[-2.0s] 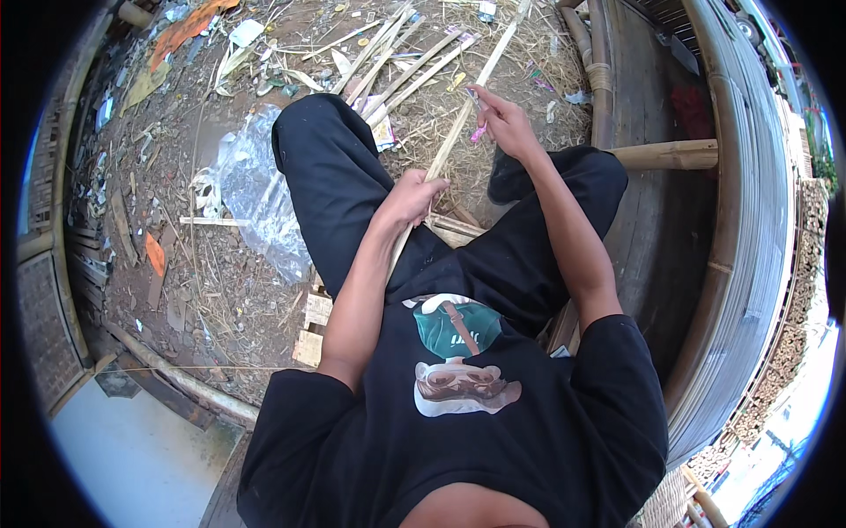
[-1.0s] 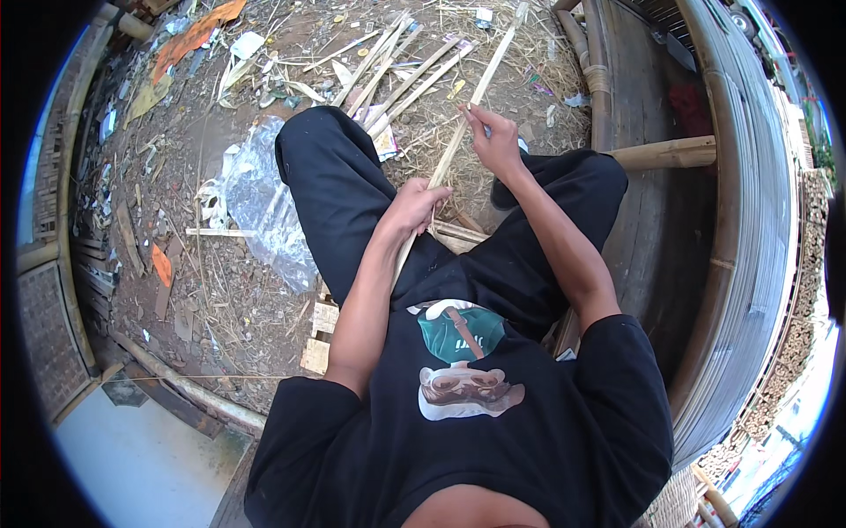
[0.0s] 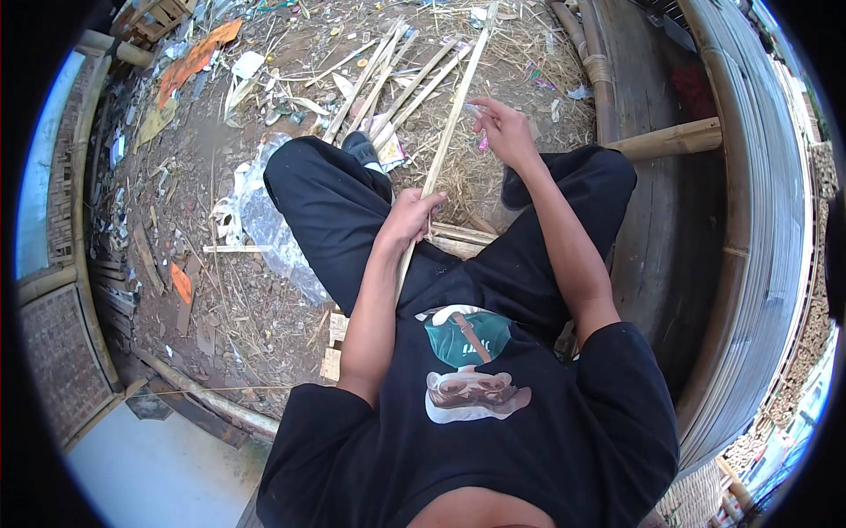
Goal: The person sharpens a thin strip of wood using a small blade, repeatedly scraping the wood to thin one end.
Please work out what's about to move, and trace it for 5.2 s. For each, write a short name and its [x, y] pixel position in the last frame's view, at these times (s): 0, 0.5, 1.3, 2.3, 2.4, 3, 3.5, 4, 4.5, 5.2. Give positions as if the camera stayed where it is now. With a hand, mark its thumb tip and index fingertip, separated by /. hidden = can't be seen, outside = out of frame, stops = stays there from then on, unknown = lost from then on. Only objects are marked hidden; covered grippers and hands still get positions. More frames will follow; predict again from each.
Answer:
long thin bamboo strip: [443, 145] [451, 146] [453, 151] [454, 150] [454, 148] [436, 149] [443, 139] [460, 147] [465, 140] [475, 145]
small metal blade: [472, 110] [467, 100] [467, 117] [462, 124] [462, 129] [495, 151] [479, 153] [473, 138] [490, 118] [509, 108]
left hand: [445, 188]/[433, 207] [451, 190]/[440, 209] [454, 194]/[442, 212] [450, 193]/[441, 209] [450, 192]/[441, 208] [438, 187]/[430, 205] [429, 178]/[435, 193] [437, 180]/[451, 189] [443, 191]/[449, 191] [454, 198]/[438, 182]
right hand: [481, 112]/[472, 98] [474, 99]/[464, 86] [474, 121]/[466, 106] [467, 120]/[468, 119] [468, 127]/[468, 126] [480, 146]/[486, 136] [475, 155]/[471, 138] [455, 137]/[452, 145] [479, 113]/[471, 118] [493, 98]/[484, 110]

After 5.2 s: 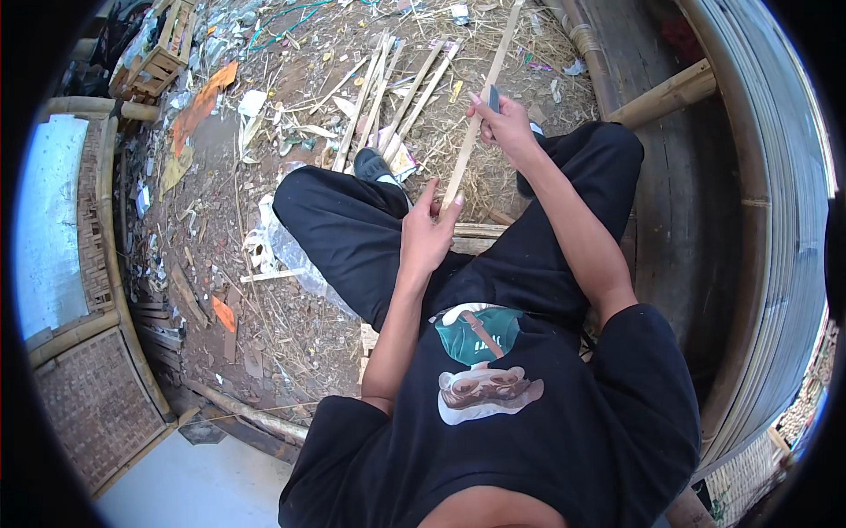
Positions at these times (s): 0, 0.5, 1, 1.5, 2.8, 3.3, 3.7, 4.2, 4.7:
small metal blade: [494, 99] [494, 69] [490, 49] [501, 31] [476, 52] [508, 30] [498, 38] [481, 49] [492, 41]
left hand: [457, 198]/[441, 185] [443, 196]/[455, 204] stops
right hand: [476, 93]/[471, 107] [492, 69]/[485, 60] [499, 47]/[482, 31] [508, 37]/[495, 14] [493, 54]/[469, 43] [515, 26]/[505, 12] [510, 35]/[494, 21] [494, 44]/[476, 32] [496, 47]/[477, 34]

